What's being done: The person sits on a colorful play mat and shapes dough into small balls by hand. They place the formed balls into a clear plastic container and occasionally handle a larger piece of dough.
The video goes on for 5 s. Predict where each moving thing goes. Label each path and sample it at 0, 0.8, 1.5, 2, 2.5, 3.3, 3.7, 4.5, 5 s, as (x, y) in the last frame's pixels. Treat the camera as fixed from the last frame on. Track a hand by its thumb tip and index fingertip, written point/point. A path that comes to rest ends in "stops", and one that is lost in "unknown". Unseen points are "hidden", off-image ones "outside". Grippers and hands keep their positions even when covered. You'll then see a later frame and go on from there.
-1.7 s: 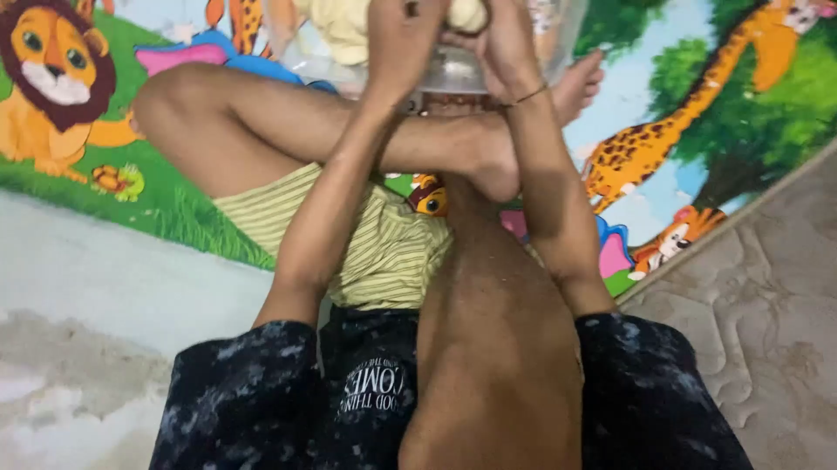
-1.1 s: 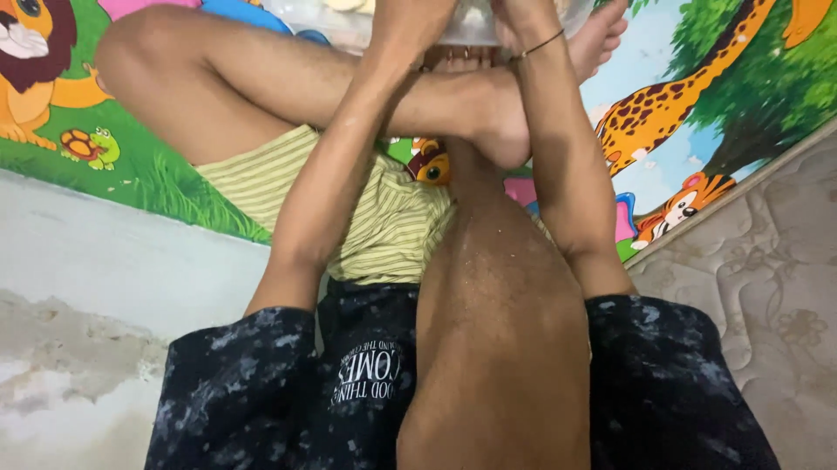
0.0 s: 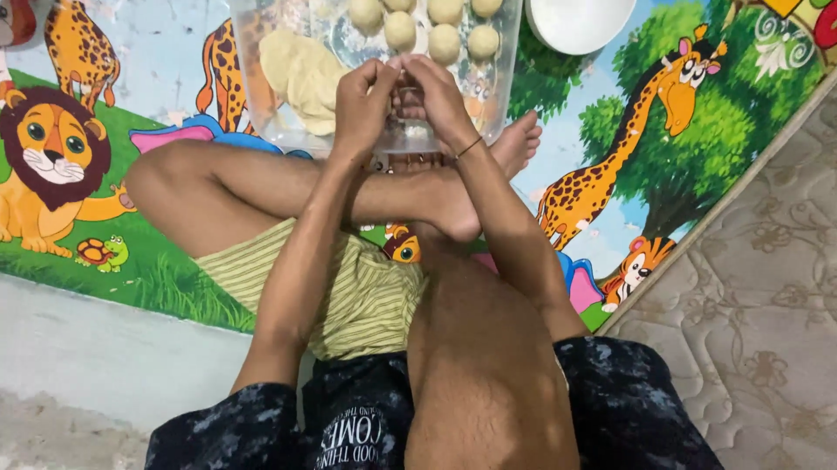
small pale dough ball: hidden hidden hidden (438, 98) (385, 58) (379, 83) (434, 99) (420, 97) (412, 97)
left hand: (394, 60)/(385, 95) (397, 59)/(385, 88) (390, 56)/(394, 75) (388, 53)/(394, 62) (401, 66)/(389, 39) (367, 53)/(386, 64) (369, 51)/(384, 58) (382, 54)/(383, 103) (373, 61)/(392, 60)
right hand: (402, 57)/(393, 70) (410, 59)/(397, 63) (404, 52)/(390, 62) (425, 44)/(436, 83) (440, 35)/(406, 36) (404, 57)/(384, 65) (416, 47)/(429, 90) (412, 54)/(397, 58) (405, 54)/(388, 64)

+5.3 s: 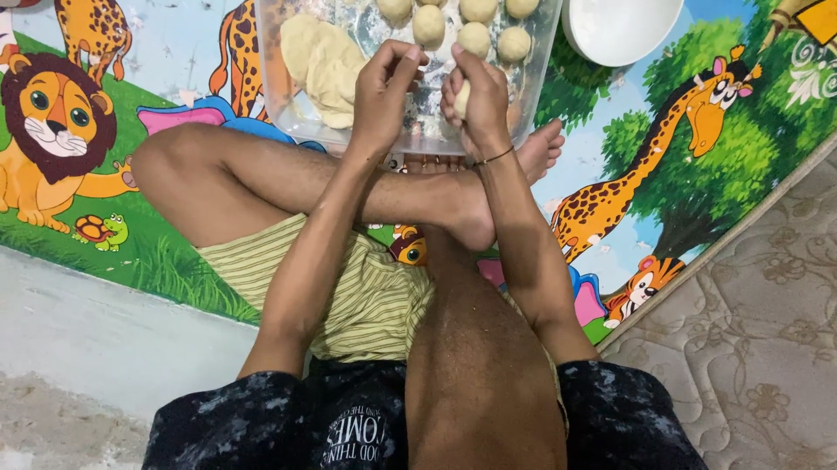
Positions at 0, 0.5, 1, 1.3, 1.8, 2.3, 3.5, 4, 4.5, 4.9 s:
small pale dough ball: (462, 99) (402, 78) (429, 94) (446, 104) (406, 77) hidden (410, 76) (433, 86) (456, 96) (438, 85)
left hand: (414, 51)/(424, 66) (422, 72)/(421, 58) (412, 58)/(410, 88) (410, 62)/(422, 70) (430, 63)/(423, 40) (415, 52)/(409, 107) (434, 73)/(426, 51) (419, 52)/(409, 102) (404, 55)/(422, 56) (433, 77)/(430, 42)
right hand: (454, 47)/(456, 90) (461, 45)/(438, 49) (444, 59)/(425, 62) (435, 57)/(427, 93) (461, 46)/(418, 51) (447, 55)/(429, 60) (476, 41)/(438, 43) (450, 54)/(431, 60) (450, 51)/(438, 87) (471, 43)/(433, 45)

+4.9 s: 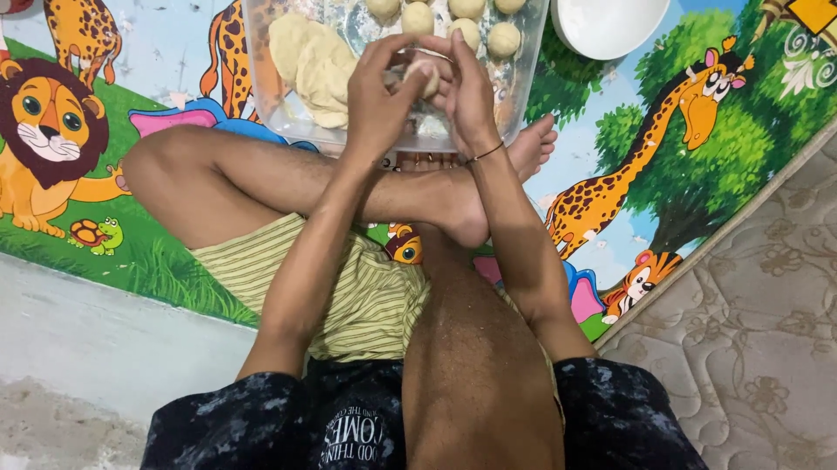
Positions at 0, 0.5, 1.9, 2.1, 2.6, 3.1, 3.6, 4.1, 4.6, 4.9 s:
small pale dough ball: (426, 80) (388, 95) hidden hidden (384, 74) (424, 83) (422, 81) (416, 75) (381, 81) (387, 80)
left hand: (421, 72)/(417, 37) (395, 39)/(398, 86) (403, 41)/(399, 94) (409, 48)/(389, 101) (408, 52)/(404, 75) (429, 87)/(426, 39) (426, 81)/(420, 37) (434, 85)/(423, 46) (405, 47)/(414, 81) (410, 59)/(414, 73)
right hand: (457, 36)/(421, 40) (443, 41)/(416, 53) (454, 35)/(430, 41) (439, 39)/(422, 47) (426, 46)/(416, 54) (421, 52)/(414, 57) (418, 51)/(413, 69) (438, 37)/(415, 26) (423, 45)/(409, 55) (418, 50)/(408, 61)

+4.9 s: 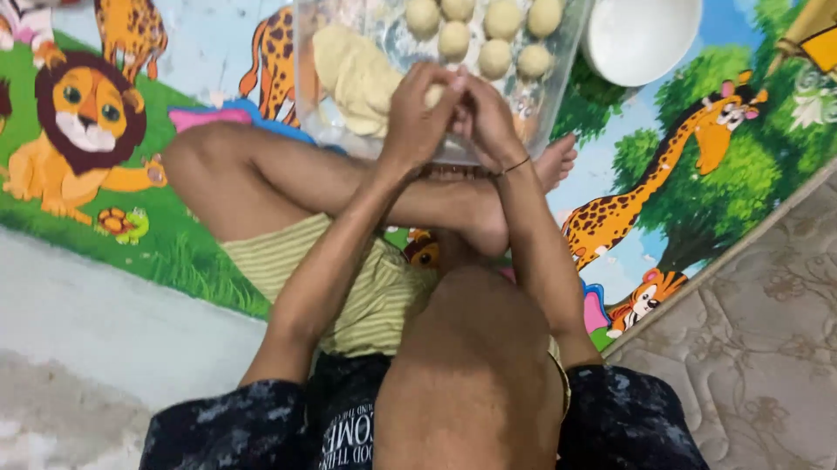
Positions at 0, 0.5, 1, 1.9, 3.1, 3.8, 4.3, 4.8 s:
small pale dough ball: (434, 97) (477, 97) (419, 88) (482, 101) (431, 91) (457, 85) (433, 115) (483, 110)
left hand: (459, 80)/(459, 91) (478, 101)/(469, 62) (446, 58)/(439, 88) (464, 73)/(464, 70) (460, 67)/(450, 96) (478, 85)/(464, 53) (444, 59)/(440, 115) (410, 55)/(445, 73)
right hand: (461, 69)/(449, 78) (490, 51)/(477, 75) (478, 57)/(455, 65) (484, 55)/(469, 94) (467, 60)/(456, 74) (496, 52)/(457, 45) (484, 57)/(462, 62) (476, 57)/(467, 98)

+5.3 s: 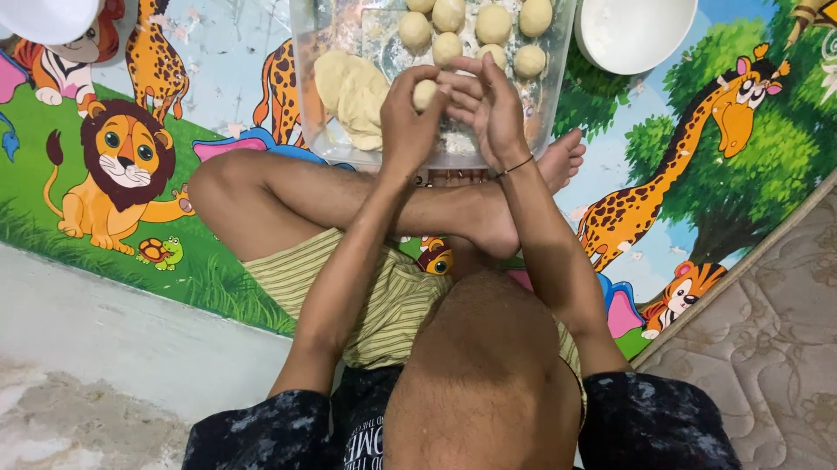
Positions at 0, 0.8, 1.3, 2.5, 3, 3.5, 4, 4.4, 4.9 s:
small pale dough ball: (425, 94) (456, 121) (450, 105) (479, 115) (438, 93) (420, 112) hidden hidden hidden
left hand: (442, 86)/(440, 72) (452, 107)/(461, 97) (459, 97)/(458, 77) (439, 87)/(448, 90) (453, 100)/(442, 66) (422, 80)/(431, 96) (436, 90)/(435, 123) (442, 99)/(444, 109) (468, 120)/(468, 106)
right hand: (490, 57)/(448, 62) (457, 69)/(436, 95) (473, 62)/(439, 68) (470, 66)/(473, 109) (473, 59)/(445, 63) (467, 68)/(442, 74) (459, 76)/(441, 79) (445, 76)/(424, 92) (469, 64)/(446, 77)

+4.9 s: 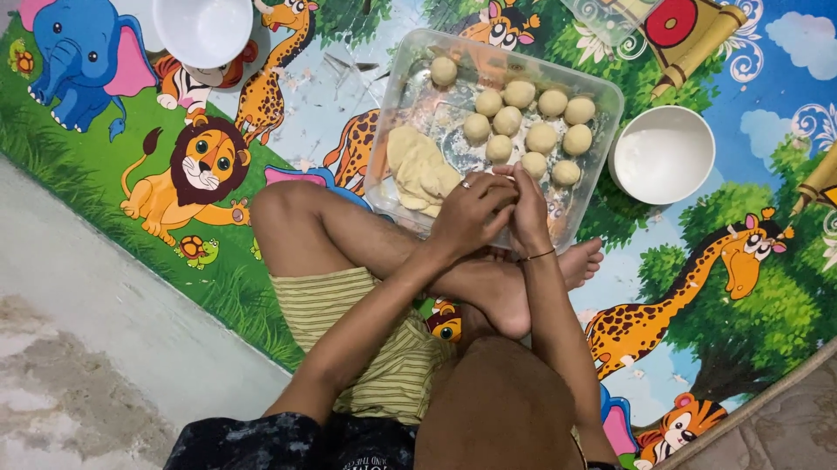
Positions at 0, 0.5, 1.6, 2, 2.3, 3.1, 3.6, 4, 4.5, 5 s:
small pale dough ball: hidden (490, 189) (501, 201) (491, 186) (466, 175) (509, 198) (483, 176) (492, 177) (501, 179) (521, 193)
left hand: (513, 206)/(516, 195) (502, 195)/(501, 174) (489, 176)/(492, 178) (497, 184)/(494, 168) (488, 172)/(485, 162) (487, 168)/(494, 165) (496, 173)/(494, 160) (489, 168)/(488, 195) (502, 174)/(506, 164) (495, 170)/(497, 166)
right hand: (520, 164)/(498, 169) (522, 167)/(502, 164) (508, 168)/(491, 189) (527, 162)/(494, 165) (531, 164)/(502, 169) (518, 164)/(503, 185) (524, 164)/(502, 164) (513, 167)/(492, 169) (518, 169)/(501, 165) (535, 163)/(517, 179)

